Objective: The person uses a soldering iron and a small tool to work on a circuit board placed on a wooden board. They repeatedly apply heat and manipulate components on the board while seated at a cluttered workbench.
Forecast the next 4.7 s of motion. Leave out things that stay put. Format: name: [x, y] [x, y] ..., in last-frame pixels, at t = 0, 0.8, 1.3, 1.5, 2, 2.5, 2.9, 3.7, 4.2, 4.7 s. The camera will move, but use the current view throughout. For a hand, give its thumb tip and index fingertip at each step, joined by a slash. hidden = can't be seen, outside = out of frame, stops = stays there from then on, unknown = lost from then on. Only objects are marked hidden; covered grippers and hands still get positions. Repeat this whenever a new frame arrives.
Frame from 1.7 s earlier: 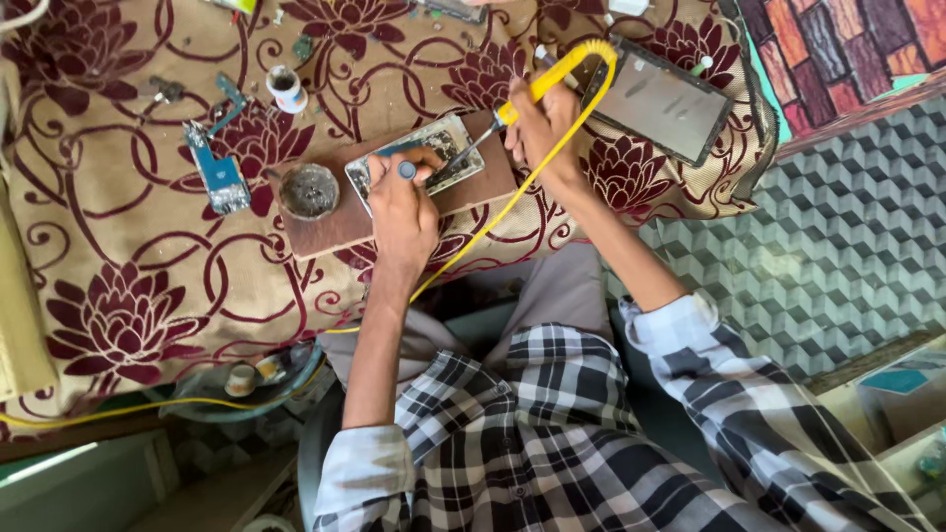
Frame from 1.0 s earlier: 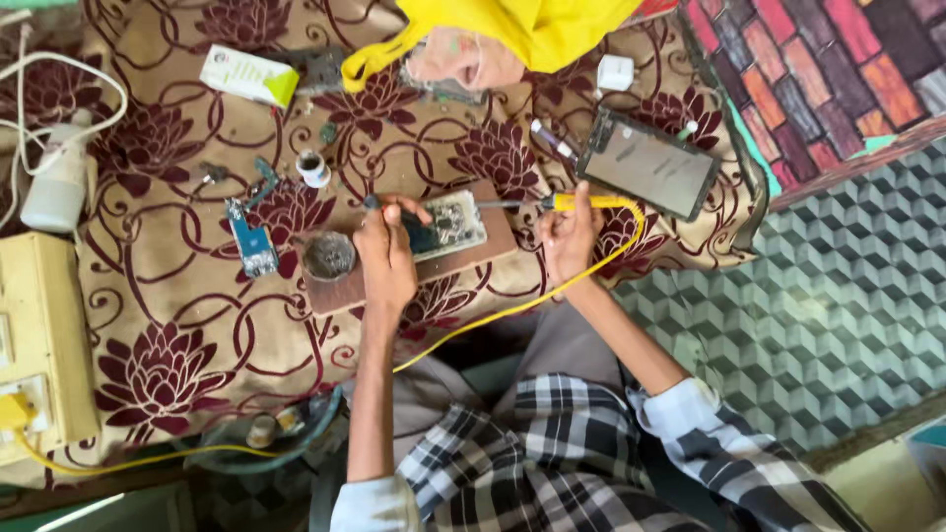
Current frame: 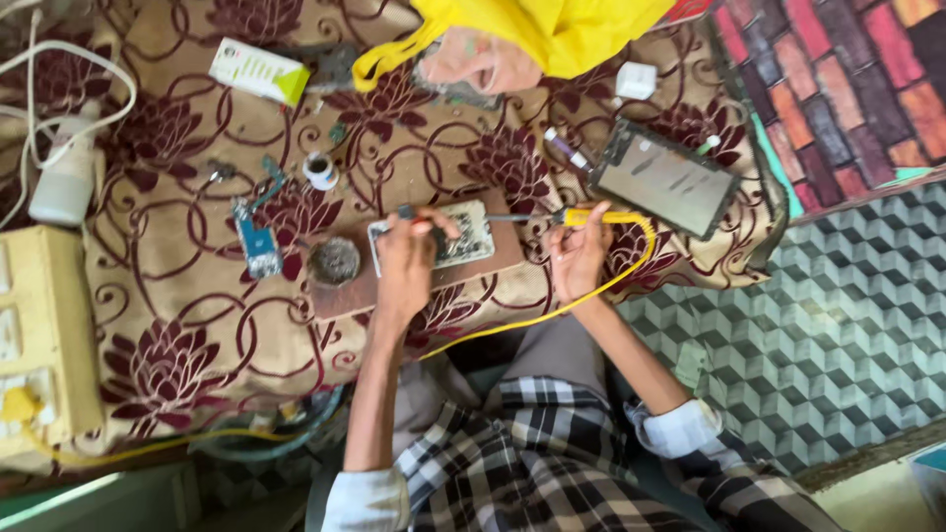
yellow soldering iron: [575, 217] [556, 237] [544, 237] [545, 239] [541, 240] [539, 241] [536, 243] [539, 242] [540, 245] [549, 245]
right hand: [612, 205]/[581, 207] [581, 222]/[571, 225] [566, 228]/[556, 230] [561, 232]/[553, 233] [553, 230]/[547, 229] [552, 232]/[545, 232] [551, 233]/[545, 233] [555, 236]/[549, 236] [554, 238]/[550, 238] [565, 236]/[560, 235]

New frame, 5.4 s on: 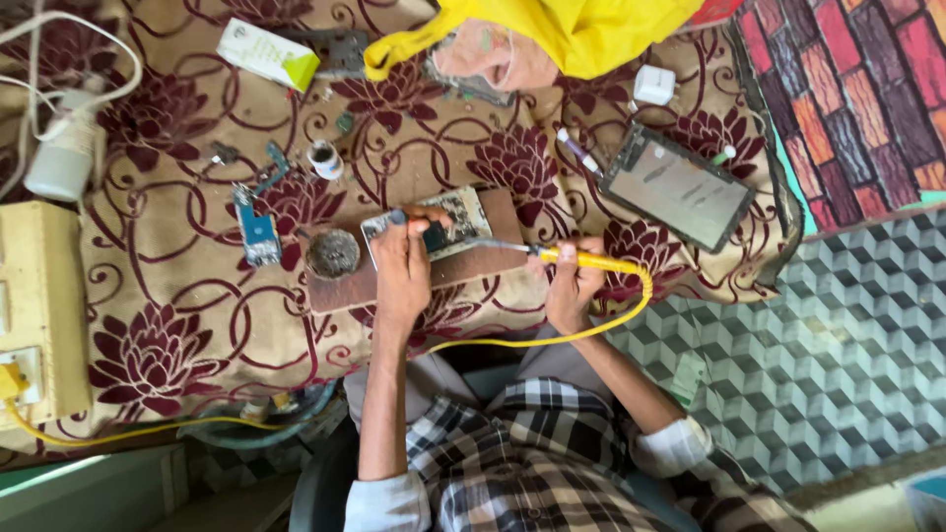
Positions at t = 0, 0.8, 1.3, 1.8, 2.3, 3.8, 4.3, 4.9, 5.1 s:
yellow soldering iron: [553, 254] [556, 253] [552, 252] [550, 251] [549, 254] [541, 235] [557, 225] stops
small orange screwdriver: [409, 219] [411, 218] [409, 222] [407, 221] [410, 222] [401, 214] [392, 218] [386, 234] [407, 240]
left hand: [415, 218]/[431, 220] [417, 220]/[435, 220] [417, 217]/[433, 224] [414, 219]/[435, 227] [417, 219]/[437, 226] [410, 216]/[427, 220] [396, 215]/[417, 218] [411, 242]/[385, 244] [426, 257]/[401, 234]
right hand: [568, 244]/[565, 248] [573, 245]/[568, 248] [571, 243]/[565, 248] [571, 247]/[563, 250] [568, 248]/[560, 250] [551, 217]/[556, 231] [571, 206]/[563, 209] [585, 216]/[569, 224] [585, 215]/[565, 224]

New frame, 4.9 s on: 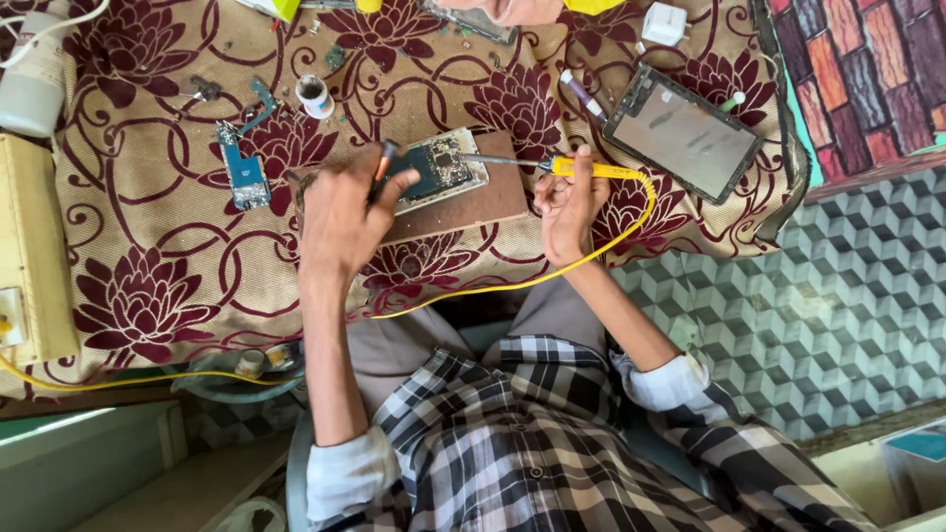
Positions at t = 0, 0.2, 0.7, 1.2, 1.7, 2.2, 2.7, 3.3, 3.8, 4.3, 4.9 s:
small orange screwdriver: [383, 166] [405, 175] [433, 185] [396, 208] [446, 199] [452, 171] [451, 177] [385, 236] [436, 184] [452, 178] [449, 179]
blue phone circuit board: [424, 168] [424, 168] [424, 152] [409, 159] [392, 166] [389, 155] [390, 160] [406, 172] [391, 163] stops
left hand: [408, 173]/[382, 178] [424, 192]/[399, 169] [405, 182]/[413, 175] [375, 193]/[364, 184] [427, 210]/[432, 209] [439, 189]/[449, 172] [438, 182]/[445, 165] [410, 212]/[422, 207] [442, 186]/[437, 175] [441, 187]/[450, 179] [436, 187]/[439, 160]

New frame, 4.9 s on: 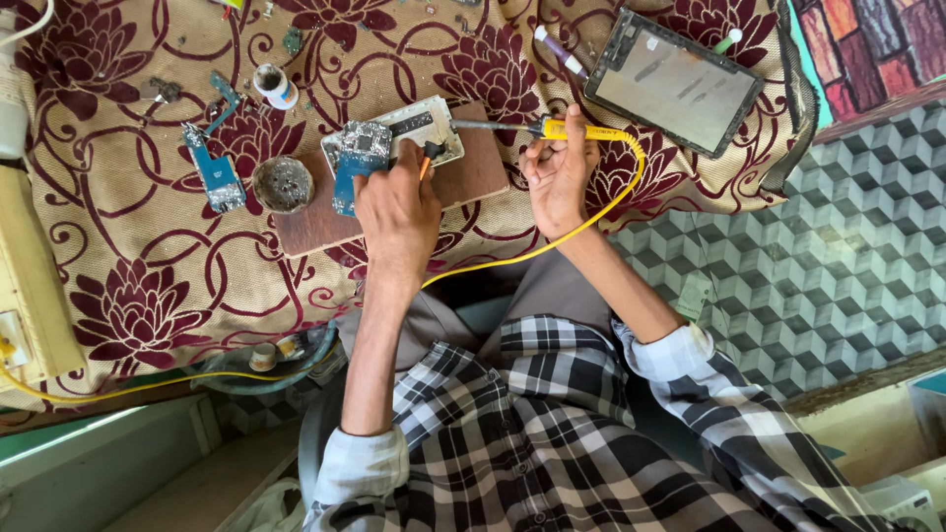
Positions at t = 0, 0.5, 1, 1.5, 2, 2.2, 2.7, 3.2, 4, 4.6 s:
small orange screwdriver: [424, 167] [430, 165] [431, 162] [403, 164] [421, 141] [438, 151] [439, 162] [347, 159] [335, 205] [345, 211]
blue phone circuit board: [359, 158] [359, 162] [363, 163] [367, 154] [354, 162] [361, 164] [346, 177] [377, 178] [369, 173] [363, 178]
left hand: [412, 176]/[410, 148] [425, 179]/[418, 155] [442, 176]/[418, 144] [421, 162]/[403, 166] [420, 160]/[402, 157] [417, 166]/[415, 163] [412, 174]/[417, 163] [362, 156]/[348, 159] [358, 193]/[332, 186] [386, 216]/[331, 196]

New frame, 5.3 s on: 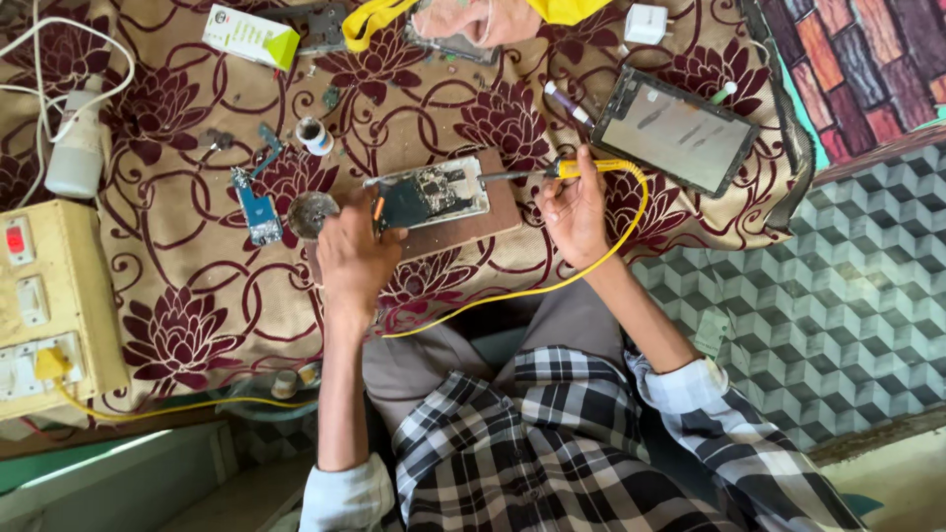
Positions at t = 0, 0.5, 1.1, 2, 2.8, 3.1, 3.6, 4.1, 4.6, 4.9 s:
small orange screwdriver: [378, 210] [383, 201] [395, 217] [427, 223] [438, 233] [439, 220] [443, 205] [445, 218] [428, 202] [381, 212]
left hand: [397, 229]/[366, 189] [406, 218]/[375, 178] [419, 227]/[378, 214] [433, 223]/[429, 227] [438, 235]/[432, 241] [430, 232]/[427, 242] [443, 229]/[422, 215] [440, 237]/[427, 223] [440, 199]/[415, 190] [384, 209]/[407, 210]

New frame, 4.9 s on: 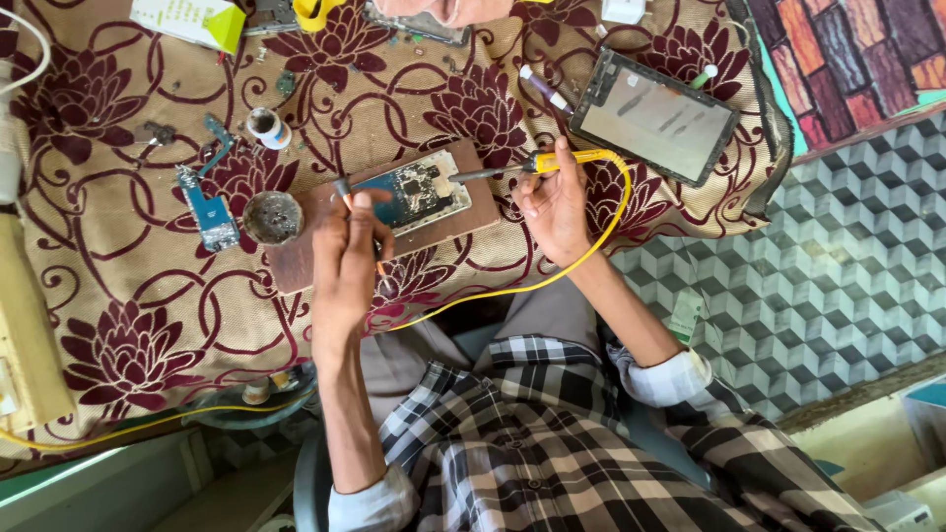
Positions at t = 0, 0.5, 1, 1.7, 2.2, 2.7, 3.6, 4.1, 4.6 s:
yellow soldering iron: [545, 161] [536, 169] [531, 165] [524, 195] [521, 197] [531, 192] [526, 195] [533, 187] [524, 196]
small orange screwdriver: [355, 210] [356, 210] [378, 230] [369, 225] stops
left hand: [358, 207]/[383, 206] [362, 202]/[384, 200] [385, 223]/[397, 218] [382, 212]/[388, 213] [378, 213]/[385, 208] [378, 213]/[385, 209] [376, 212]/[382, 209] [380, 215]/[386, 212] [381, 217]/[386, 215]
right hand: [568, 144]/[546, 168] [560, 164]/[543, 160] [550, 168]/[536, 158] [543, 185]/[529, 186] [542, 184]/[526, 191] [554, 183]/[538, 189] [550, 185]/[533, 188] [557, 176]/[537, 182] [545, 183]/[528, 189]

